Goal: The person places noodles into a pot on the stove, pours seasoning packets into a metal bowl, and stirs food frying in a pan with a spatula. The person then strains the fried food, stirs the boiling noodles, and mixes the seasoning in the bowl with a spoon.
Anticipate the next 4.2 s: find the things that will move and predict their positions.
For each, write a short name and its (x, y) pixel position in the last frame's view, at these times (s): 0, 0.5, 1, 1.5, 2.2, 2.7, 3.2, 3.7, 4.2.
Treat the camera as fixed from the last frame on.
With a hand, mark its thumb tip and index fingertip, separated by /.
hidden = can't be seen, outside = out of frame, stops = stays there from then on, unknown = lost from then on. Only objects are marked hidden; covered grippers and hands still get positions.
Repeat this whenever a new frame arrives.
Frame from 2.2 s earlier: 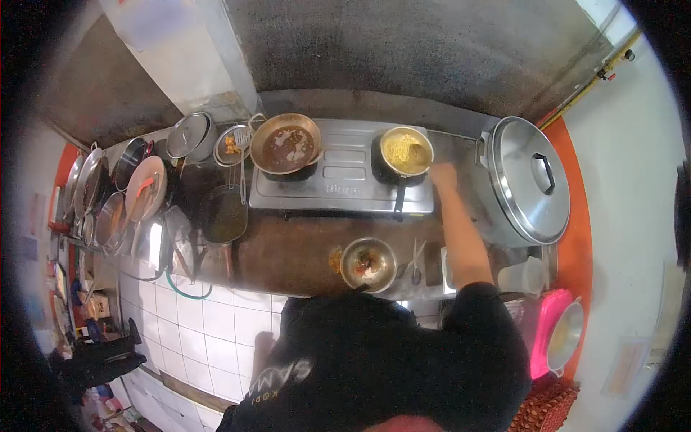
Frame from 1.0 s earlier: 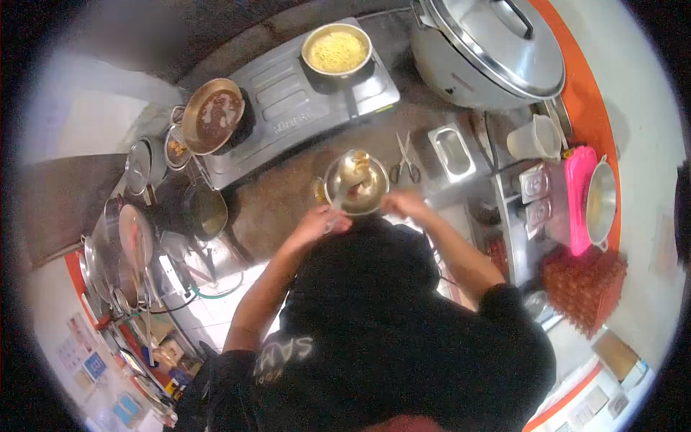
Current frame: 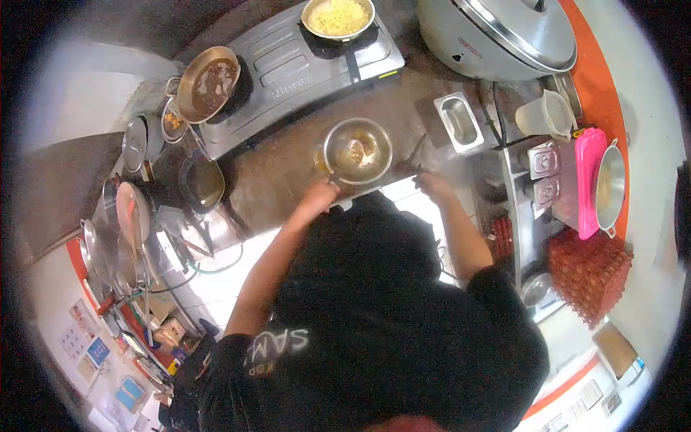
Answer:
black-handled scissors: (415, 161) (382, 182) (376, 182) (374, 186) (372, 188) (373, 189) (377, 186) stops
right hand: (419, 179)/(415, 175) (394, 194)/(389, 187) (390, 195)/(388, 185) (384, 199)/(381, 190) (383, 198)/(382, 190) (382, 203)/(381, 192) (384, 196)/(384, 187) (381, 192)/(379, 181) (384, 191)/(383, 181)

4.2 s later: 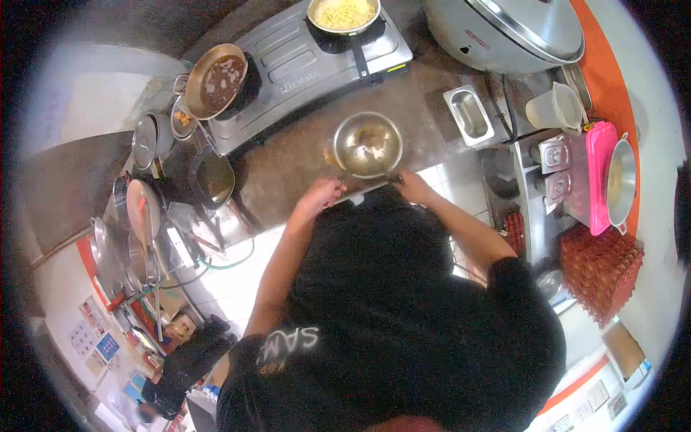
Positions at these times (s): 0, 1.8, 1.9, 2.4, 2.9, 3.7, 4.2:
left hand: (340, 183)/(344, 189) (347, 192)/(345, 193) (343, 193)/(343, 192) (347, 184)/(345, 187) (352, 183)/(350, 185) (354, 182)/(349, 178) (353, 181)/(347, 176)
right hand: (394, 184)/(393, 175) (393, 188)/(389, 180) (392, 188)/(388, 182) (395, 182)/(391, 175) (401, 174)/(398, 167) (401, 170)/(398, 162) (399, 175)/(394, 166)

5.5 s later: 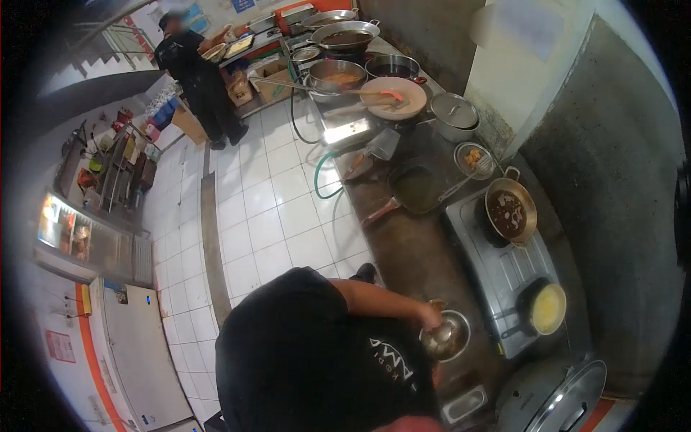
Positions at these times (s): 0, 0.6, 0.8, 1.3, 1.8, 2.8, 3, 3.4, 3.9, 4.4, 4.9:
large metal spoon: (439, 330) (439, 331) (440, 332) (440, 329) (442, 333) (438, 325) (438, 325) (437, 327) (439, 325) (444, 316) (445, 328)
black-handled scissors: hidden hidden hidden (429, 358) (429, 363) (438, 363) (441, 359) (440, 361) (442, 364) (441, 366) (450, 370)
left hand: (429, 330)/(430, 326) (427, 328)/(427, 326) (425, 329)/(425, 327) (427, 326)/(421, 328) (427, 327)/(421, 329) (419, 319)/(424, 314) (418, 318)/(424, 313) (419, 318)/(424, 314) (420, 316)/(424, 314) (424, 311)/(427, 306) (425, 317)/(429, 313)
right hand: (428, 363)/(432, 357) (431, 366)/(433, 359) (426, 370)/(431, 363) (426, 366)/(432, 363) (423, 369)/(429, 367) (423, 372)/(432, 368) (425, 373)/(434, 369) (425, 370)/(434, 367) (430, 374)/(437, 372) (431, 375)/(430, 373) (447, 383)/(440, 379)

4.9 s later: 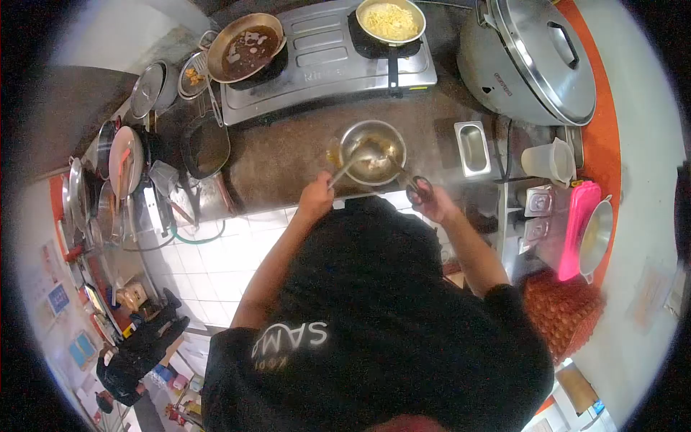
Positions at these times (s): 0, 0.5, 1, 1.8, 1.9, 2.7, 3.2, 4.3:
large metal spoon: (352, 162) (360, 171) (349, 161) (367, 128) (376, 107) (412, 23) (412, 8) (429, 32)
black-handled scissors: (406, 175) (406, 181) (427, 166) stops
left hand: (328, 185)/(326, 179) (333, 191)/(332, 183) (331, 186)/(333, 191) (363, 173)/(370, 176) (350, 175)/(358, 178) (299, 278)/(299, 278) (269, 240)/(269, 238) (286, 249)/(286, 251)
right hand: (423, 180)/(415, 186) (423, 184)/(408, 189) (428, 179)/(433, 174) (371, 160)/(364, 166) (388, 135)/(378, 140) (417, 27)/(422, 32) (424, 15)/(429, 19) (446, 52)/(443, 54)

